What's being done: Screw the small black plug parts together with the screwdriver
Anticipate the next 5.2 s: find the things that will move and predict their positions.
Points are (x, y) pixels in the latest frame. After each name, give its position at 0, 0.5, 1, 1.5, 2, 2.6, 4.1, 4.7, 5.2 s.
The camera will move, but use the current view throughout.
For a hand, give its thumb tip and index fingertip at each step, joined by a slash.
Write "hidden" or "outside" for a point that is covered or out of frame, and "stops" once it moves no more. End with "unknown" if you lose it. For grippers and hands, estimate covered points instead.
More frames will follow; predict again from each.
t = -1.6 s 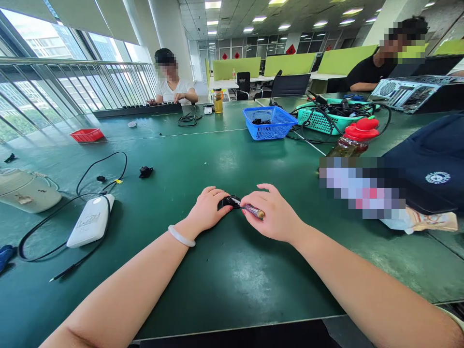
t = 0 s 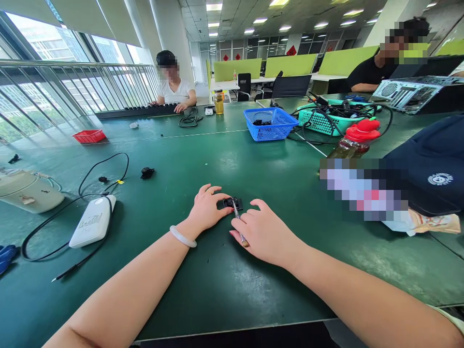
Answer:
clear-handled screwdriver: (240, 226) (241, 236) (242, 234) (236, 235) (243, 217) (241, 231) (233, 234) (257, 219) (244, 247)
right hand: (235, 230)/(241, 232) (238, 235)/(242, 241) (239, 235)/(243, 240) (235, 236)/(237, 243) (241, 220)/(241, 227) (236, 230)/(241, 239) (233, 241)/(235, 239) (242, 217)/(252, 228) (223, 264)/(244, 253)

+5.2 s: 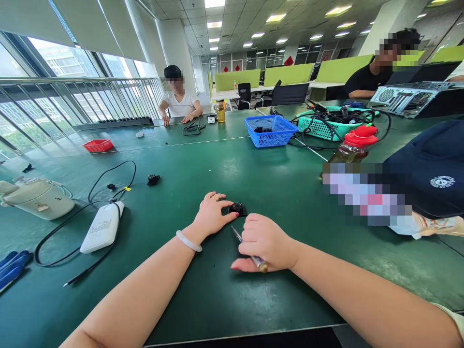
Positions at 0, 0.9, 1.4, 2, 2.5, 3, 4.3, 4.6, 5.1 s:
clear-handled screwdriver: (250, 250) (259, 222) (252, 228) (265, 205) (263, 206) (267, 200) (255, 202) stops
left hand: (236, 213)/(233, 205) (236, 214)/(233, 206) (235, 215)/(233, 206) (236, 215)/(234, 206) (237, 209)/(239, 201) (234, 205)/(235, 201) (214, 202)/(218, 195) (217, 202)/(217, 199) (236, 216)/(244, 204)
right hand: (231, 267)/(250, 257) (246, 224)/(251, 231) (237, 228)/(249, 236) (262, 190)/(258, 214) (261, 193)/(255, 214) (261, 199)/(266, 203) (252, 205)/(248, 189) (252, 204)/(248, 186) (254, 203)/(246, 192)

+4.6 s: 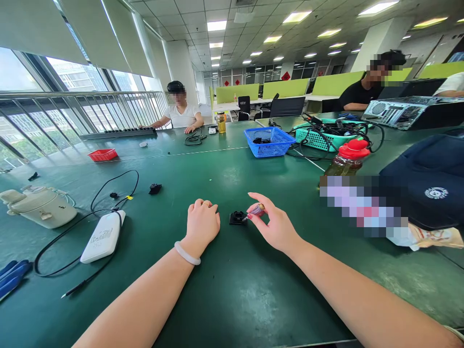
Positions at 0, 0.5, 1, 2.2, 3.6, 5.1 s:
clear-handled screwdriver: (254, 212) (252, 213) (252, 208) (250, 208) (265, 199) (274, 199)
left hand: (217, 212)/(217, 209) (236, 227)/(244, 214) (236, 226)/(240, 215) (237, 226)/(242, 216) (227, 209)/(232, 197) (257, 236)/(259, 215)
right hand: (251, 214)/(247, 196) (253, 213)/(245, 202) (255, 204)/(251, 191) (254, 202)/(244, 193) (275, 199)/(271, 193) (286, 189)/(283, 184)

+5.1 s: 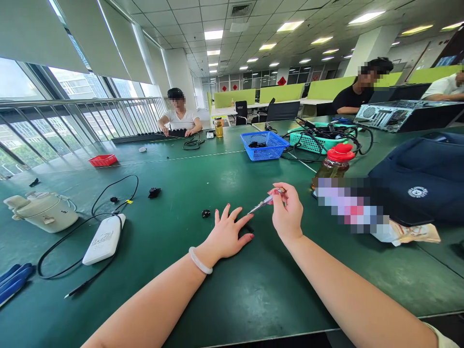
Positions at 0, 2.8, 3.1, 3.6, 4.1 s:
clear-handled screwdriver: (265, 201) (261, 210) stops
small round black plug insert: (206, 214) hidden (133, 198) (130, 201) (134, 199)
left hand: (252, 237)/(253, 216) (126, 200)/(129, 194) (131, 197)/(134, 194) (129, 200)/(132, 193) (134, 200)/(135, 198)
right hand: (276, 191)/(273, 187) (267, 196)/(264, 193) (266, 197)/(262, 193) stops

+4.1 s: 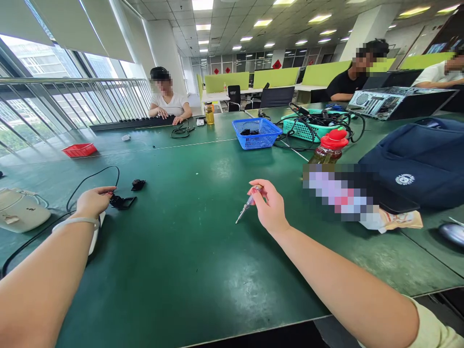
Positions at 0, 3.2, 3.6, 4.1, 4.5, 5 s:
clear-handled screwdriver: (249, 204) (247, 205) (246, 205) (261, 196) (242, 205) (233, 214)
black plug body: (116, 201) (113, 198) (135, 186) (233, 213) (225, 213) (224, 214)
left hand: (112, 194)/(114, 192) (121, 199)/(111, 195) (142, 191)/(135, 184) (236, 220)/(237, 200) (230, 219)/(230, 197) (229, 221)/(231, 200)
right hand: (253, 189)/(249, 186) (251, 191)/(247, 187) (252, 190)/(247, 186) (269, 188)/(267, 180) (249, 202)/(244, 194) (234, 217)/(222, 211)

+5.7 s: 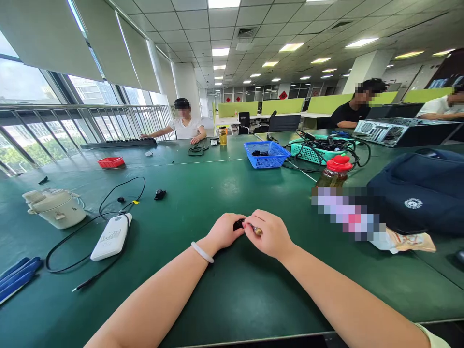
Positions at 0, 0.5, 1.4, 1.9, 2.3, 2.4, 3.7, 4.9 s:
clear-handled screwdriver: (254, 229) (240, 248) (245, 245) (252, 239) (251, 239) (251, 239) (271, 205) (255, 214)
left hand: (244, 229)/(249, 226) (240, 229)/(248, 220) (240, 230)/(247, 219) (242, 231)/(247, 219) (242, 231)/(248, 219) (242, 231)/(248, 219) (245, 231)/(245, 209) (243, 232)/(247, 212)
right hand: (247, 224)/(247, 231) (229, 258)/(241, 256) (232, 253)/(246, 253) (241, 233)/(252, 245) (241, 232)/(252, 244) (241, 232)/(252, 245) (271, 194)/(270, 204) (258, 212)/(252, 204)

